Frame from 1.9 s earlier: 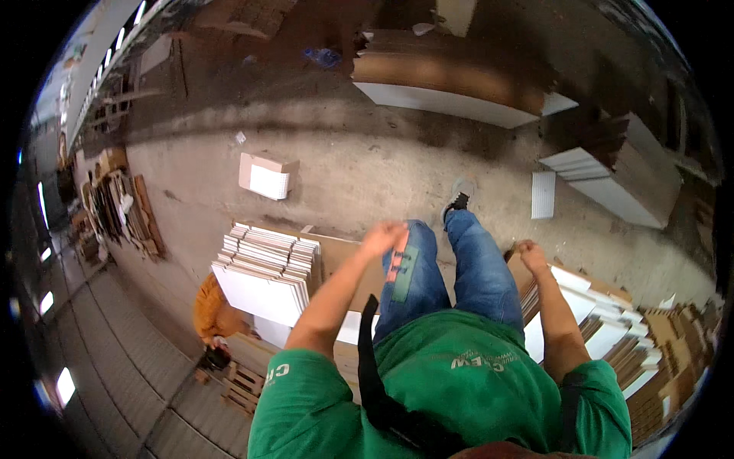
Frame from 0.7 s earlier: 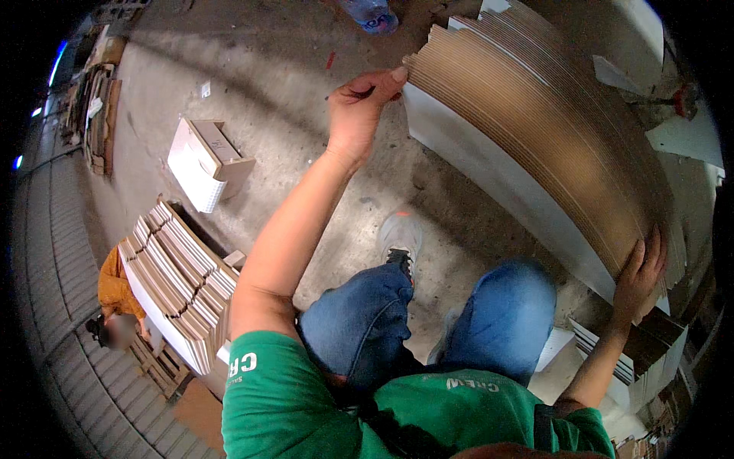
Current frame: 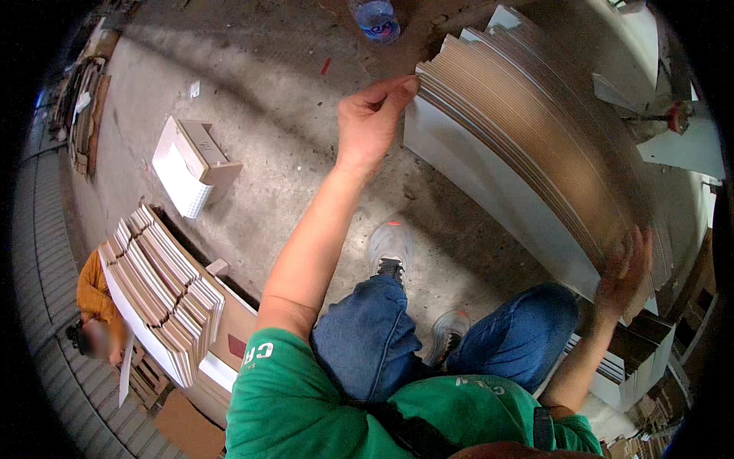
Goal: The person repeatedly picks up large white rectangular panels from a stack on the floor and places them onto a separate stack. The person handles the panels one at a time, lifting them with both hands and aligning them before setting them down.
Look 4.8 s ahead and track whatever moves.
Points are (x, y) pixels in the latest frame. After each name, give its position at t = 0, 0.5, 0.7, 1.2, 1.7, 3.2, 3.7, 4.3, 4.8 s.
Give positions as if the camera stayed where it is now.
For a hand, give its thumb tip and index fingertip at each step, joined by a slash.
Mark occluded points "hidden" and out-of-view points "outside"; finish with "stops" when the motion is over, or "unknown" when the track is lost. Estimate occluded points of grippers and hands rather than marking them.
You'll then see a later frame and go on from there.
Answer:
bundle of white cardboard panels: (518, 174) (505, 185) (504, 183) stops
left hand: (407, 88)/(410, 81) (413, 82)/(413, 81) (411, 81)/(410, 76) (409, 80)/(411, 77) (405, 82)/(408, 78) (420, 70)/(420, 64) (422, 64)/(423, 63) (421, 67)/(424, 62) (430, 62)/(429, 61)
right hand: (617, 246)/(635, 227) (559, 228)/(574, 199) (560, 229)/(574, 200) (556, 233)/(567, 205) (551, 239)/(559, 217) (540, 244)/(556, 222) (533, 254)/(552, 224) (539, 244)/(561, 213) (537, 246)/(558, 214)

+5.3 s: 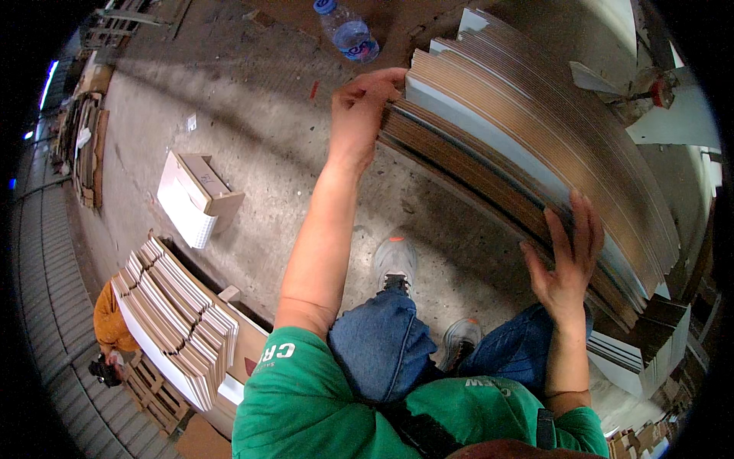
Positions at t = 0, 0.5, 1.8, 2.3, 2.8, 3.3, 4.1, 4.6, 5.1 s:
bundle of white cardboard panels: (493, 181) (496, 178) (498, 174) (502, 172) (505, 190) (498, 260) (501, 267) (509, 251) (506, 285)
left hand: (397, 80)/(400, 77) (403, 78)/(405, 76) (406, 75)/(406, 75) (414, 68)/(412, 75) (384, 85)/(393, 77) (336, 116)/(381, 121) (368, 110)/(394, 113) (381, 106)/(394, 105) (324, 134)/(327, 136)
right hand: (536, 245)/(553, 213) (536, 247)/(551, 213) (536, 243)/(554, 209) (535, 245)/(553, 209) (539, 263)/(562, 230) (608, 321)/(604, 308) (606, 299)/(597, 278) (604, 289)/(595, 273) (595, 334)/(592, 319)

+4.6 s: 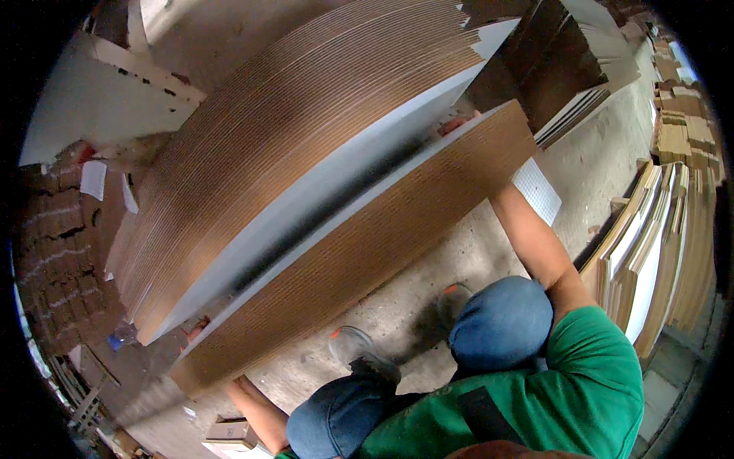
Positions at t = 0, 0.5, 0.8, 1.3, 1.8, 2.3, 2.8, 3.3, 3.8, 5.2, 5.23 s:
bundle of white cardboard panels: (367, 247) (416, 275) (476, 362) (643, 422) (653, 380) (651, 353) (649, 331) (642, 320) (651, 311) stops
left hand: (182, 341)/(190, 315) (193, 394)/(202, 378) (168, 418)/(183, 396) unknown
right hand: (477, 117)/(450, 124) (532, 157)/(512, 150) (581, 226)/(563, 227) (646, 357)/(634, 356) (623, 395)/(608, 391) (620, 386)/(605, 387) (630, 365)/(619, 366) (625, 355)/(618, 356) (607, 393)/(595, 390) (588, 429)/(584, 414) (593, 433)/(589, 417)

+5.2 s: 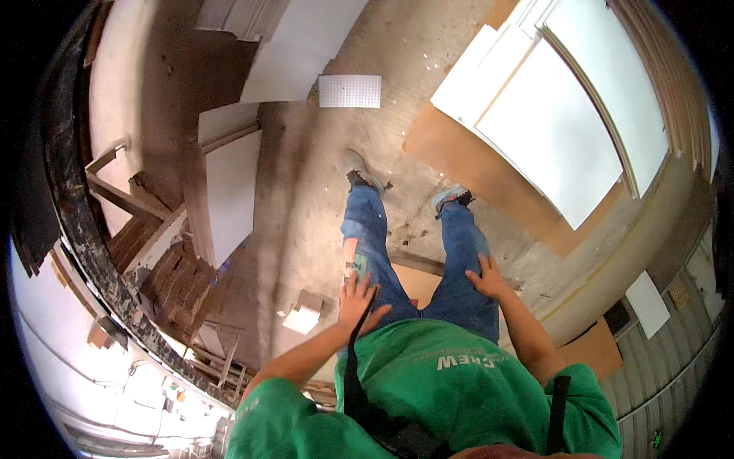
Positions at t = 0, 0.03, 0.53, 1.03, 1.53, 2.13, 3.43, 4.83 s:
staggered bundle of white cardboard panels: (300, 48) (300, 48) (300, 48) (300, 48) (300, 48) (300, 48) (294, 31) (289, 37)
left hand: (388, 307)/(378, 289) (384, 311)/(375, 293) (326, 321)/(332, 320) (305, 288)/(312, 307) (267, 125)/(272, 134) (317, 72)/(317, 70) (248, 90)/(243, 95) (254, 89)/(249, 94)
right hand: (467, 273)/(479, 255) (464, 278)/(477, 259) (402, 288)/(405, 282) (372, 263)/(396, 259) (343, 81)/(346, 74) (328, 68)/(329, 60) (298, 18)/(284, 15) (304, 15)/(280, 18)

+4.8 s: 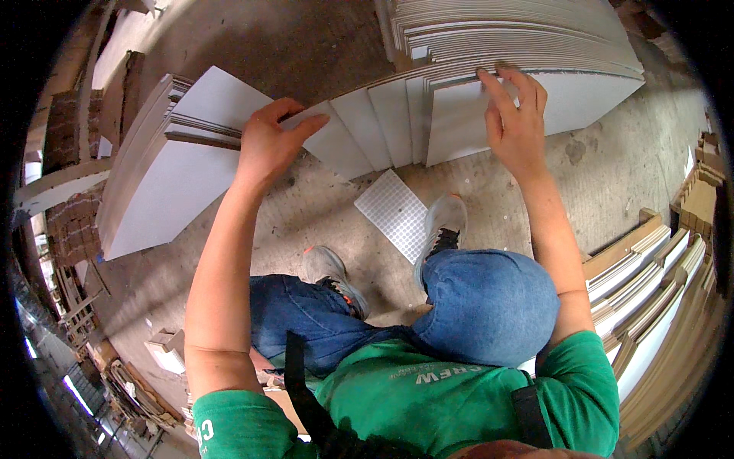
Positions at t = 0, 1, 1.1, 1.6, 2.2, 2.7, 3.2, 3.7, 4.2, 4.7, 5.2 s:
staggered bundle of white cardboard panels: (464, 115) (461, 118) (463, 118) (459, 126) (488, 122) (468, 121) (462, 124) (473, 131) (499, 136) (493, 140) (492, 136)
left hand: (320, 120)/(303, 116) (328, 121)/(307, 118) (327, 120)/(309, 117) (328, 119)/(308, 118) (326, 123)/(304, 127) (330, 122)/(307, 126) (333, 115)/(308, 127) (351, 129)/(330, 131) (426, 62)/(407, 79) (429, 64)/(414, 78) (441, 78)/(426, 83)
right hand: (500, 106)/(483, 75) (466, 117)/(456, 77) (466, 119)/(457, 79) (462, 132)/(457, 77) (459, 134)/(453, 83) (465, 128)/(452, 77) (464, 129)/(449, 80) (469, 144)/(457, 97) (508, 122)/(521, 111) (511, 106)/(520, 84) (512, 104)/(515, 71)

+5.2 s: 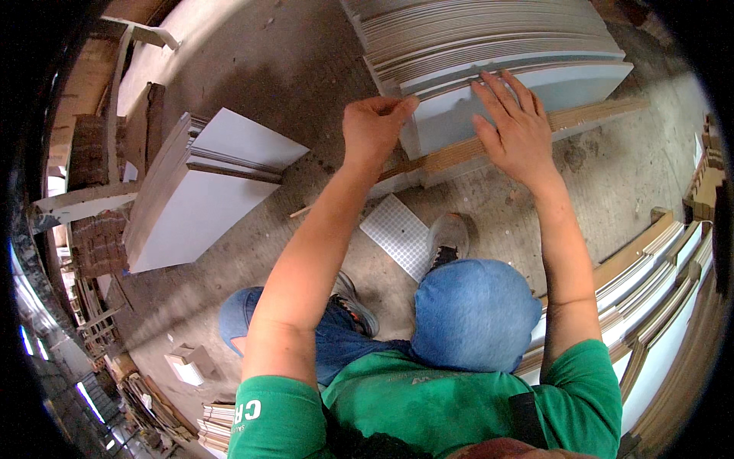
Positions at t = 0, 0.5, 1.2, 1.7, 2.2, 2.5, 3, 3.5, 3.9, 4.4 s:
staggered bundle of white cardboard panels: (464, 151) (462, 154) (460, 145) (458, 141) (463, 143) (464, 143) (457, 136) (460, 140) stops
left hand: (413, 104)/(404, 110) (418, 108)/(409, 108) (405, 85)/(400, 100) (413, 102)/(410, 108) (401, 81)/(397, 94) (402, 83)/(396, 91) (404, 89)/(399, 104) (398, 81)/(389, 95) (397, 80)/(385, 92) (397, 83)/(383, 92)
right hand: (481, 118)/(480, 86) (486, 125)/(484, 92) (483, 116)/(482, 91) (483, 114)/(487, 99) (483, 122)/(484, 103) (484, 120)/(484, 104) (483, 116)/(485, 107) (484, 119)/(488, 112) stops

